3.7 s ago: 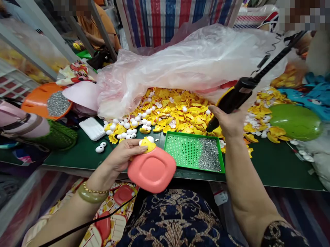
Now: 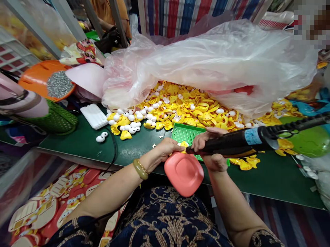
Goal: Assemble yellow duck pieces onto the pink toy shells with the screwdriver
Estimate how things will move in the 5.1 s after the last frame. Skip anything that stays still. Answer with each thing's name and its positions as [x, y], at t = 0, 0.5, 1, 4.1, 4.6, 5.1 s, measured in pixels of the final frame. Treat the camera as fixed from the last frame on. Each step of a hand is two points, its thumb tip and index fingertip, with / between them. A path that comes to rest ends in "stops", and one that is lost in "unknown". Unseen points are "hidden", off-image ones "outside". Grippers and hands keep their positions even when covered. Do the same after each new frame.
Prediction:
black and yellow electric screwdriver: [235, 143] [227, 136] [228, 135] [234, 78] stops
pink toy shell with duck head: [184, 172] [183, 172] [184, 172] [80, 217] hidden hidden
right hand: [216, 157]/[210, 130] [213, 150]/[206, 125] [214, 141]/[213, 129] [227, 132]/[229, 129] [246, 134]/[244, 134] [270, 141]/[271, 142]

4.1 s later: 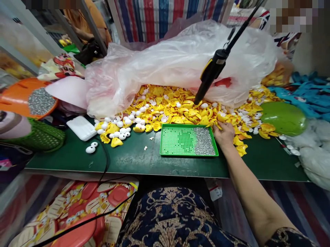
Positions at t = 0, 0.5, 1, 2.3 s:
yellow duck piece: hidden hidden [248, 136] [220, 166]
right hand: [214, 125]/[216, 123] [232, 124]/[232, 125] [252, 128]/[253, 129] [224, 162]/[225, 159]

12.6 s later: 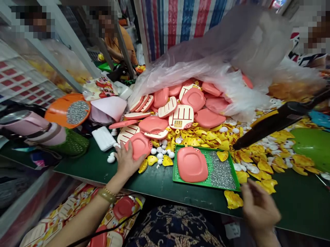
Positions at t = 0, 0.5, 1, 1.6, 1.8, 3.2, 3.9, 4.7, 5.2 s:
pink toy shell with yellow ring: [192, 164] [192, 164] [192, 164] [192, 164] [192, 164] [188, 207] [183, 216] [190, 224] [195, 229]
yellow duck piece: hidden hidden hidden hidden hidden hidden [212, 164] [210, 168] [207, 173]
left hand: [144, 154]/[129, 141] [147, 151]/[133, 140] [149, 175]/[144, 162] [159, 167]/[160, 163] [153, 169]/[154, 167] [179, 193]/[190, 181] [188, 209]/[189, 202] [192, 184]/[194, 182] [195, 207]/[192, 196]
right hand: [242, 185]/[247, 179] [180, 136]/[182, 134] [171, 144]/[173, 146] [167, 146]/[168, 144] [173, 145]/[172, 144] [181, 193]/[174, 198] [216, 162]/[220, 166] unknown

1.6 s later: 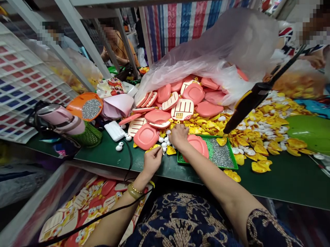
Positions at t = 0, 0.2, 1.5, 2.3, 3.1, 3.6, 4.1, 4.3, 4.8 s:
pink toy shell with yellow ring: [197, 148] [197, 148] [189, 176] [185, 185] [191, 188] [195, 190] [191, 177] [191, 179] [193, 184]
yellow duck piece: hidden hidden hidden [211, 147] [208, 147] [205, 148] [201, 154] [202, 156] [202, 159]
left hand: [163, 150]/[165, 148] [159, 152]/[160, 151] [181, 160]/[190, 154] [189, 176]/[190, 174] [191, 154]/[194, 157] [194, 170]/[192, 166] [190, 166]/[187, 162] [192, 166]/[189, 162] [194, 171]/[194, 165]
right hand: [170, 133]/[171, 132] [175, 132]/[175, 132] [183, 164]/[177, 171] [214, 145]/[218, 149] unknown

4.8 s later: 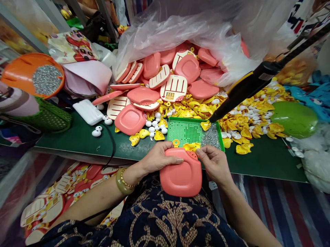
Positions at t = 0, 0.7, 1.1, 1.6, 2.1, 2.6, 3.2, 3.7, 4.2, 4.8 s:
pink toy shell with yellow ring: [180, 172] [179, 173] [174, 169] [175, 167] [162, 166] [163, 171] [170, 170] [170, 171] [170, 168] [164, 168]
yellow duck piece: [192, 147] [191, 147] [185, 144] [179, 141] [163, 140] [164, 144] hidden hidden hidden hidden
yellow duck piece: [206, 126] [206, 126] [206, 126] [206, 126] [207, 124] [181, 138] [171, 146] [173, 148] [173, 144] [168, 145]
left hand: [183, 160]/[183, 154] [181, 158]/[180, 152] [177, 154]/[173, 151] [176, 151]/[180, 142] [161, 147]/[164, 143] [163, 151]/[165, 148] [173, 153]/[176, 148] [174, 156]/[178, 150] [175, 150]/[178, 149] [169, 149]/[171, 152]
right hand: [196, 150]/[197, 157] [195, 151]/[196, 157] [190, 147]/[191, 153] [184, 144]/[184, 146] [203, 126]/[202, 127] [183, 139]/[182, 133] [178, 151]/[172, 138] [183, 152]/[176, 142] [183, 149]/[176, 140] [168, 150]/[169, 148]

